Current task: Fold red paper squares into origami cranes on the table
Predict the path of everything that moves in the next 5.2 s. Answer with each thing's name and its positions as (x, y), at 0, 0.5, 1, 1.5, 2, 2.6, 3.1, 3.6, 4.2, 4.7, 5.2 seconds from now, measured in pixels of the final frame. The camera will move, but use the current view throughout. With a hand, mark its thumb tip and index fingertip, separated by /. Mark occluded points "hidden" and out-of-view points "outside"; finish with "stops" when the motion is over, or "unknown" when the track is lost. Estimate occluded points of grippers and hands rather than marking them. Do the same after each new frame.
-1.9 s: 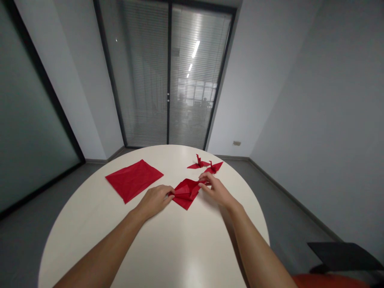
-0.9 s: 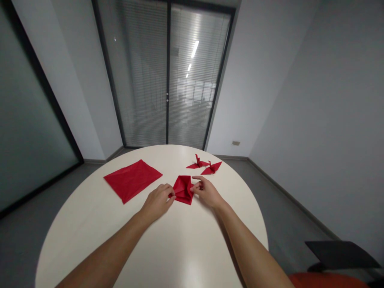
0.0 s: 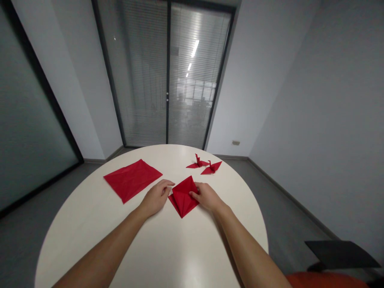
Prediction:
partly folded red origami paper: (184, 196) (185, 200) (184, 199) (182, 200) (185, 202) (185, 200) (186, 199) (179, 192) stops
left hand: (171, 187)/(175, 186) (175, 193)/(177, 195) (172, 193)/(175, 193) (173, 192)/(178, 188) (176, 192)/(180, 187) (175, 200)/(178, 196) (176, 199)/(178, 195) (172, 195)/(178, 178) (170, 193)/(174, 192) (171, 194)/(174, 196) (173, 196)/(172, 198)
right hand: (191, 193)/(188, 193) (192, 193)/(189, 194) (189, 192)/(187, 191) (187, 191)/(185, 192) (188, 193)/(188, 194) (189, 191)/(188, 192) (189, 191)/(188, 181) (183, 198)/(184, 201) (185, 199)/(181, 199) (180, 201)/(175, 201) (182, 200)/(176, 199)

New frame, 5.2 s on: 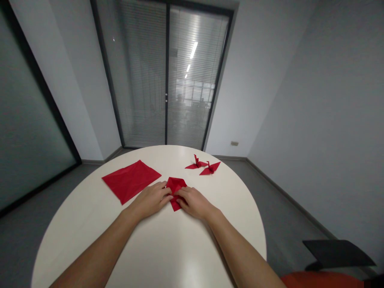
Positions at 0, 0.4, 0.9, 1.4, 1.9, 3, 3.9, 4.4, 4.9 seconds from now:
partly folded red origami paper: (176, 192) (176, 191) (178, 189) (177, 192) (176, 192) (181, 191) (185, 191) (187, 195) (188, 198)
left hand: (172, 196)/(170, 198) (171, 192)/(171, 189) (172, 191)/(171, 186) (170, 189)/(167, 192) (166, 189)/(172, 177) (179, 205)/(180, 200) (181, 207)/(187, 199) (178, 210)/(187, 205) (179, 211)/(185, 209)
right hand: (180, 200)/(174, 200) (186, 198)/(177, 194) (186, 197)/(179, 196) (185, 195)/(185, 188) (184, 199)/(182, 189) (188, 194)/(188, 180) (191, 189)/(191, 180) (191, 183)/(193, 179) (199, 176)/(198, 179)

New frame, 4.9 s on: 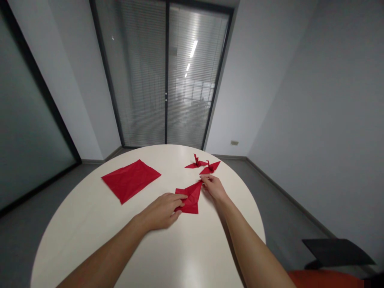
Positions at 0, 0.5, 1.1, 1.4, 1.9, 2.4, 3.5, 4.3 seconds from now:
partly folded red origami paper: (189, 198) (182, 197) (176, 192) stops
left hand: (180, 211)/(186, 208) (174, 201)/(176, 201) (171, 194)/(170, 197) (171, 195)/(170, 197) (173, 198)/(172, 198) (174, 199)/(171, 196) (177, 197)/(174, 192) (177, 198)/(175, 188)
right hand: (200, 175)/(199, 178) (198, 185)/(199, 187) (197, 189)/(196, 189) (197, 191)/(196, 192) (199, 191)/(197, 194) (198, 192)/(197, 191) (195, 188)/(192, 188) (195, 188)/(192, 188)

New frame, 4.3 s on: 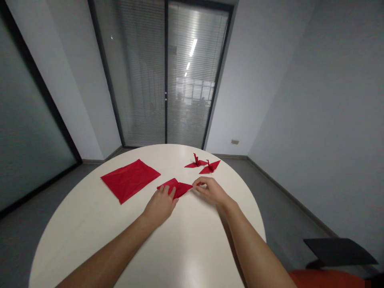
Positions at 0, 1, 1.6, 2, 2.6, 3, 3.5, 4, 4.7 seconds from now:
left hand: (177, 198)/(175, 188) (179, 201)/(176, 189) (180, 202)/(179, 187) (180, 201)/(178, 188) (179, 201)/(181, 191) (182, 204)/(184, 195) (174, 199)/(179, 195) (178, 206)/(182, 195) (176, 194)/(178, 195)
right hand: (195, 187)/(193, 187) (196, 190)/(194, 192) (191, 187)/(195, 184) (191, 185)/(191, 187) (180, 196)/(178, 186) (185, 194)/(181, 184) (184, 205)/(182, 186) (185, 195)/(182, 194) (188, 191)/(185, 192)

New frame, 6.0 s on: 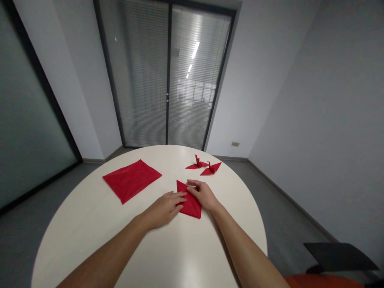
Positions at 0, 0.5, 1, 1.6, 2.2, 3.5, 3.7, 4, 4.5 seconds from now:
partly folded red origami paper: (188, 201) (179, 192) (179, 192) (179, 191) (180, 193) (183, 195) stops
left hand: (182, 206)/(190, 198) (178, 204)/(182, 194) (177, 205)/(180, 196) (174, 194)/(175, 196) (174, 197)/(179, 197) (183, 207)/(182, 196) (182, 209)/(184, 196) (179, 208)/(187, 203) (180, 215)/(187, 207)
right hand: (187, 189)/(186, 181) (183, 201)/(177, 192) (184, 202)/(181, 202) (184, 199)/(184, 199) (188, 200)/(184, 200) (198, 196)/(187, 191) (195, 196)/(187, 194) (192, 200)/(186, 199) (193, 204)/(186, 203)

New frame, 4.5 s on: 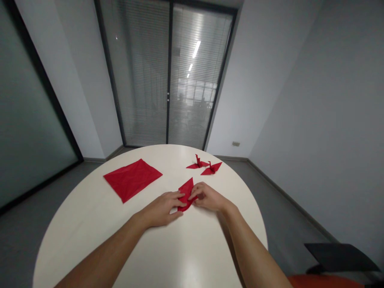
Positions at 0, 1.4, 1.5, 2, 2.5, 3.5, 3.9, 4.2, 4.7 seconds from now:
partly folded red origami paper: (185, 195) (187, 189) (186, 188) (185, 187) (184, 188) (183, 193) stops
left hand: (182, 214)/(188, 206) (186, 210)/(190, 198) (186, 212)/(189, 197) (186, 218)/(189, 200) (182, 202)/(186, 202) (180, 199)/(181, 181) (180, 196)/(180, 180) (180, 196)/(182, 185) (178, 194)/(181, 185)
right hand: (195, 203)/(188, 202) (192, 193)/(184, 190) (189, 195)/(181, 189) (189, 198)/(183, 186) (186, 202)/(180, 190) (187, 193)/(186, 189) (190, 198)/(186, 190) (194, 200)/(185, 195) (193, 195)/(189, 195)

